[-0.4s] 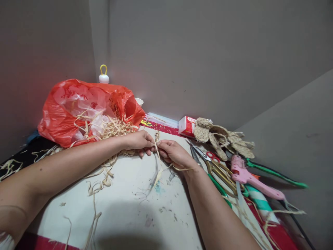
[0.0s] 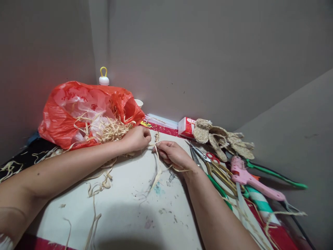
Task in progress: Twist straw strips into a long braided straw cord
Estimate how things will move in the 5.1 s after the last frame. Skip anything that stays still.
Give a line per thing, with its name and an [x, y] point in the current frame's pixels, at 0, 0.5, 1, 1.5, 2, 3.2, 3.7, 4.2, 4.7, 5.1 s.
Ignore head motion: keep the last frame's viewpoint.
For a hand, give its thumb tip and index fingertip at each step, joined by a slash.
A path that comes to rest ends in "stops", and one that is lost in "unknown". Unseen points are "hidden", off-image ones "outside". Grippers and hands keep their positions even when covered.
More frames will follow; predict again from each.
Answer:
left hand: [151, 140]/[150, 143] [156, 153]/[153, 147] [153, 145]/[153, 145] [155, 142]/[151, 145] [153, 143]/[152, 146] [153, 143]/[154, 144] [153, 148]/[151, 145] stops

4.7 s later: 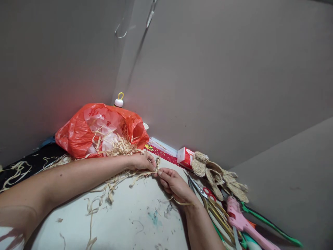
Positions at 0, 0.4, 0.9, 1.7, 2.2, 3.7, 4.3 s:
left hand: [156, 171]/[155, 168] [156, 170]/[155, 168] [157, 170]/[156, 167] [156, 171]/[156, 168] [155, 171]/[156, 169] [154, 176]/[158, 171] [156, 164]/[159, 162]
right hand: [157, 171]/[156, 176] [157, 171]/[157, 176] [158, 171]/[157, 176] [157, 171]/[156, 176] [157, 171]/[157, 177] [156, 168]/[162, 179] [159, 167]/[164, 176]

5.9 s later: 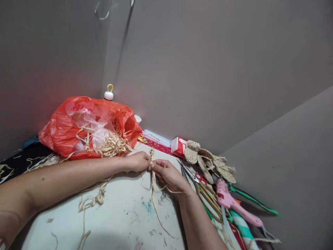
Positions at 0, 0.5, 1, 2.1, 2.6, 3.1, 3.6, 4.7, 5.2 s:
tangle of loose straw strips: [113, 145] [113, 145] [113, 145] [113, 145] [113, 145] [113, 145] [113, 145] [110, 155] [114, 147]
left hand: [151, 165]/[149, 170] [150, 162]/[147, 167] [151, 165]/[149, 167] [154, 163]/[150, 165] [154, 164]/[151, 165] [154, 166]/[152, 168] [150, 157]/[149, 162] [142, 137]/[139, 139] [152, 135]/[149, 137]
right hand: [150, 164]/[152, 170] [149, 164]/[152, 171] [151, 166]/[152, 173] [137, 190]/[141, 199] [152, 158]/[152, 168] [151, 161]/[155, 169] [155, 161]/[161, 168] [159, 159]/[165, 166] [159, 159]/[164, 166]

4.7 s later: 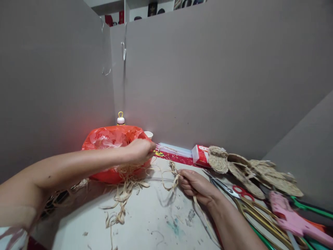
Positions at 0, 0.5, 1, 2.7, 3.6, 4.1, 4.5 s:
tangle of loose straw strips: [129, 172] [131, 164] [123, 159] hidden [123, 163] stops
left hand: [153, 152]/[152, 154] [160, 149]/[158, 151] [121, 145]/[124, 148] unknown

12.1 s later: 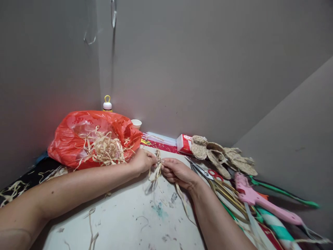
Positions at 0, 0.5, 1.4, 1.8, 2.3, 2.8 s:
left hand: [159, 160]/[158, 163] [156, 163]/[160, 166] [156, 166]/[158, 171] [158, 168]/[163, 169] [149, 149]/[148, 153] [163, 164]/[159, 168]

